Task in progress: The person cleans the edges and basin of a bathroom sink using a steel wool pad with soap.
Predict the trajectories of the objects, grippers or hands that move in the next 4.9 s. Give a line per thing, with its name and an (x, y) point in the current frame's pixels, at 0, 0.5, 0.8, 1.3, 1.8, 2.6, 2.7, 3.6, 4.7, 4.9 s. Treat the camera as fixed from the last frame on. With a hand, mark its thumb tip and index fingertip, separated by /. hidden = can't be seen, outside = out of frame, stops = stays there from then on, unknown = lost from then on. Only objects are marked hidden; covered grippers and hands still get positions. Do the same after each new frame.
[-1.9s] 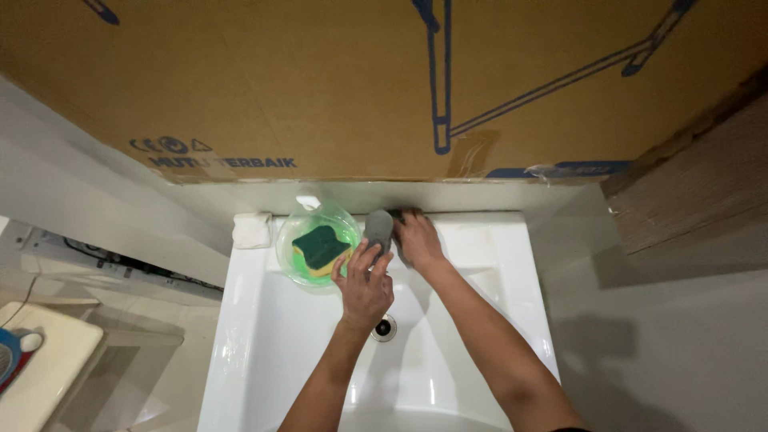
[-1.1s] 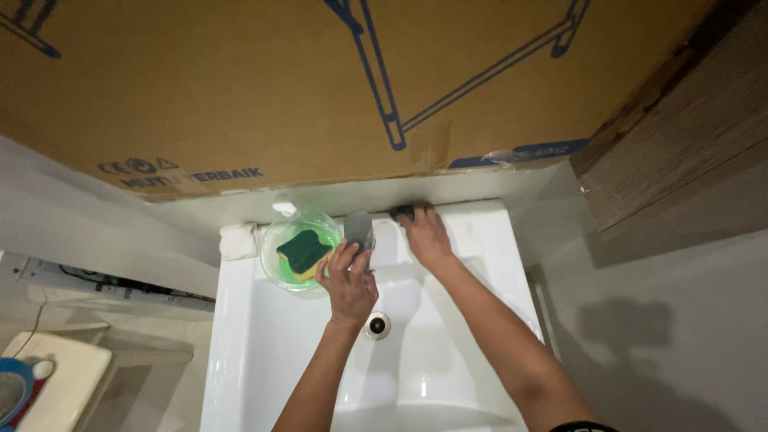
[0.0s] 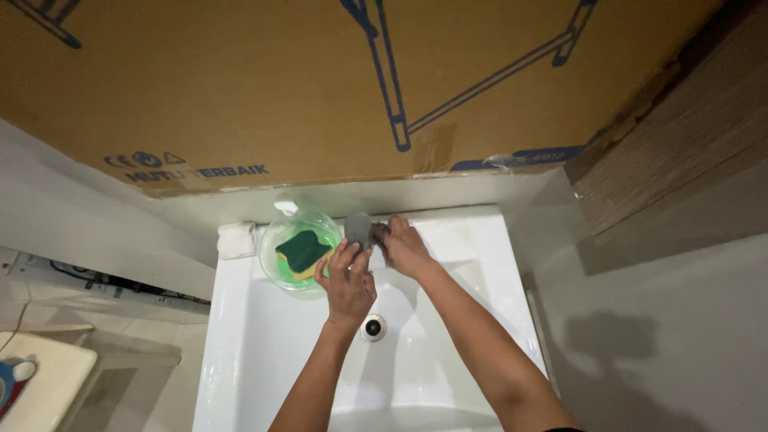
steel wool pad: (379, 232) (379, 232) (381, 234) (378, 230) (381, 254) (385, 246) (381, 252) (383, 254) (434, 232) (420, 240)
left hand: (359, 271)/(367, 250) (359, 270)/(368, 250) (359, 270)/(366, 250) (360, 270)/(367, 247) (364, 290)/(344, 272) (364, 295)/(359, 286) stops
right hand: (384, 244)/(372, 229) (385, 248)/(374, 231) (388, 253)/(375, 235) (384, 249)/(372, 229) (393, 272)/(377, 255) (386, 265)/(376, 252) (384, 268)/(375, 255) (384, 275)/(370, 255) (427, 243)/(432, 230) (419, 253)/(425, 243)

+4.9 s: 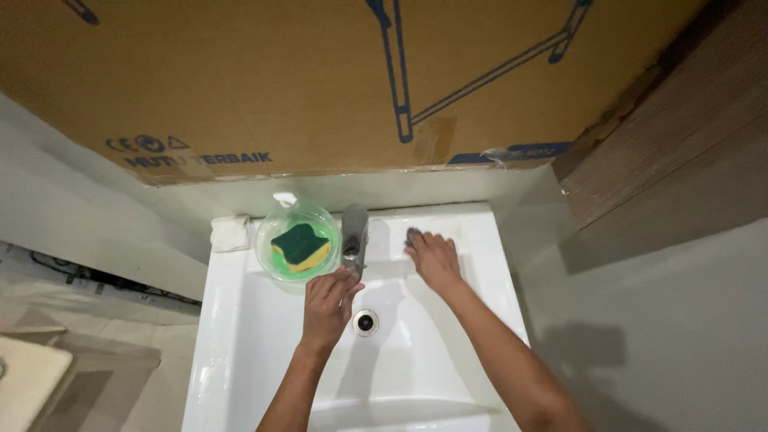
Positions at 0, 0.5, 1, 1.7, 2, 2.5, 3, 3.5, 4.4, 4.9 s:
steel wool pad: (413, 236) (452, 239) (467, 247) (465, 227) (473, 215) (480, 215) (451, 221) (369, 288) (354, 294) (356, 301)
left hand: (361, 285)/(356, 276) (359, 284)/(355, 274) (360, 281)/(354, 273) (359, 284)/(355, 275) (359, 282)/(354, 275) (357, 282)/(352, 274) (356, 283)/(350, 275) (345, 257)/(347, 244) (336, 242)/(352, 223) (346, 267)/(348, 248)
right hand: (412, 249)/(418, 240) (445, 248)/(453, 241) (457, 257)/(464, 245) (466, 245)/(461, 228) (467, 238)/(466, 219) (463, 240)/(471, 215) (444, 244)/(443, 225) (381, 271)/(362, 275) (354, 284)/(351, 286) (361, 273)/(345, 281)

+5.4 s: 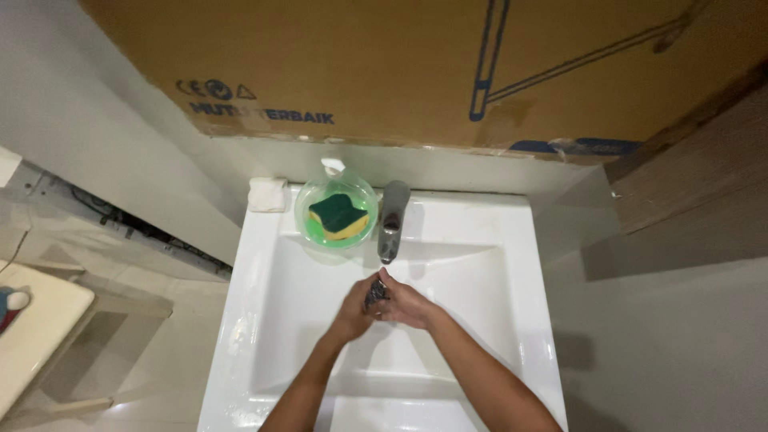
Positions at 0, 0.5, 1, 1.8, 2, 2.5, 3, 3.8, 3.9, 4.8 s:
steel wool pad: (377, 294) (382, 283) (410, 297) (429, 291) (429, 294) (345, 274) (341, 208) (384, 286) (379, 296) (377, 291)
green soap dispenser with sponge: (336, 211) (336, 211) (336, 211) (333, 223) (319, 240) (326, 217) (314, 205) (330, 336) (339, 349) (346, 374)
left hand: (385, 303)/(379, 270) (373, 256)/(384, 275) (378, 280)/(371, 272) (321, 245)/(302, 247) (310, 263)/(289, 260) (312, 245)/(285, 243) (300, 190)/(297, 149) (319, 308)/(324, 269) (325, 326)/(331, 286) (350, 347)/(356, 322)
right hand: (384, 269)/(370, 284) (413, 274)/(407, 273) (403, 308)/(401, 287) (429, 285)/(421, 284) (431, 288)/(422, 288) (351, 263)/(344, 254) (350, 201)/(358, 185) (388, 286)/(384, 265) (384, 296)/(378, 276) (366, 294)/(360, 287)

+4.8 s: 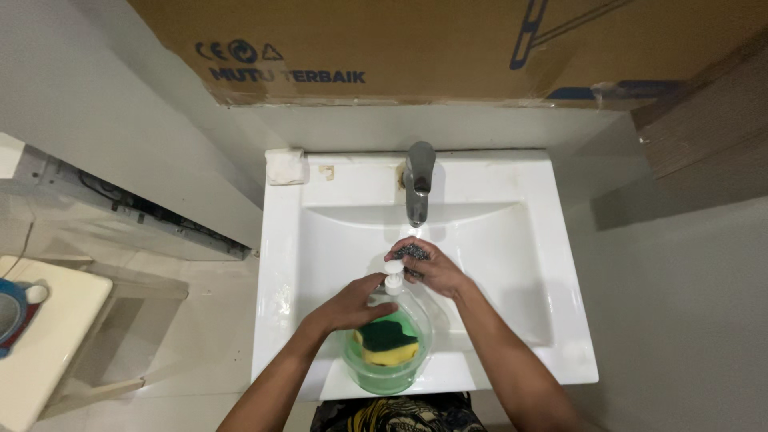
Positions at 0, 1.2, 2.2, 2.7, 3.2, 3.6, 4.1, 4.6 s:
steel wool pad: (413, 254) (408, 260) (408, 262) (407, 265) (409, 267) (408, 268) (406, 271) (408, 265)
green soap dispenser with sponge: (388, 336) (380, 339) (380, 339) (377, 339) (377, 341) (379, 341) (376, 340) (366, 333)
left hand: (391, 310)/(393, 286) (395, 296)/(385, 263) (377, 317)/(390, 261) (369, 315)/(386, 259) (371, 320)/(388, 264) (373, 320)/(389, 264) (368, 319)/(384, 267) (357, 315)/(357, 284)
right hand: (402, 258)/(395, 252) (421, 246)/(403, 244) (420, 248)/(403, 245) (417, 249)/(400, 249) (420, 252)/(405, 250) (416, 252)/(398, 253) (413, 254)/(396, 256) (413, 247)/(404, 251)

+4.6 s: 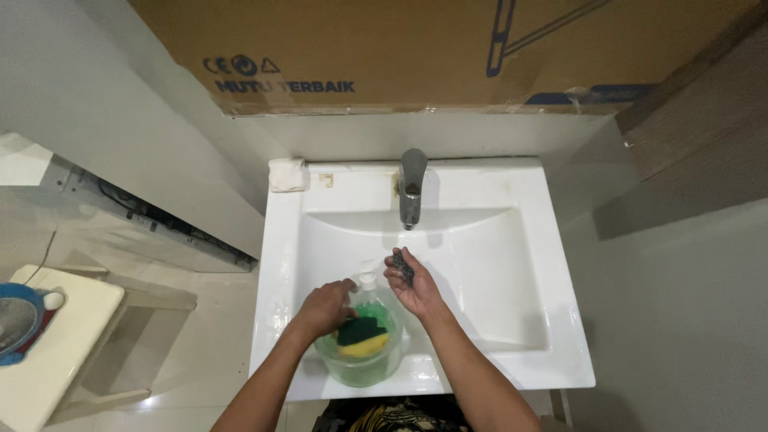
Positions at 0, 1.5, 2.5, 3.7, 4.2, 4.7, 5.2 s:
steel wool pad: (402, 266) (401, 238) (414, 246) (531, 238) (535, 241) (538, 245) (532, 234)
green soap dispenser with sponge: (361, 334) (342, 179) stops
left hand: (353, 316)/(353, 287) (404, 193)/(422, 178) (410, 190)/(425, 173) (436, 205)/(431, 171) (395, 266)/(399, 250) (305, 249)/(293, 228) (311, 246)/(275, 221)
right hand: (407, 249)/(398, 253) (411, 221)/(395, 220) (414, 230)/(411, 234) (540, 232)/(532, 232) (538, 249)/(538, 229) (537, 251)/(542, 238) (540, 241)/(536, 230)

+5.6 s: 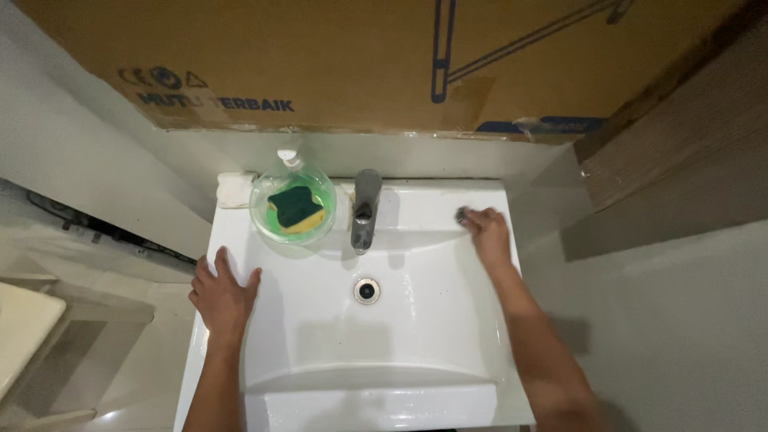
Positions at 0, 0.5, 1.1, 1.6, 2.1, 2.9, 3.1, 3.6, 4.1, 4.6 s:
steel wool pad: (463, 216) (430, 211) (428, 214) (403, 207) (464, 200) (486, 232) (497, 286) (493, 237) (506, 313) (516, 299)
left hand: (258, 274)/(220, 250) (259, 274)/(219, 250) (258, 271)/(220, 248) (256, 273)/(220, 250) (258, 273)/(223, 250) (255, 280)/(221, 257) (250, 286)/(219, 264) (362, 362)/(355, 344) (363, 365)/(352, 350) (363, 363)/(352, 342)
right hand: (467, 220)/(467, 210) (443, 214)/(442, 206) (431, 223)/(429, 211) (400, 218)/(399, 208) (475, 206)/(470, 193) (491, 235)/(486, 224) (506, 293)/(498, 280) (496, 243)/(495, 231) (509, 321)/(510, 306) (509, 298)/(520, 288)

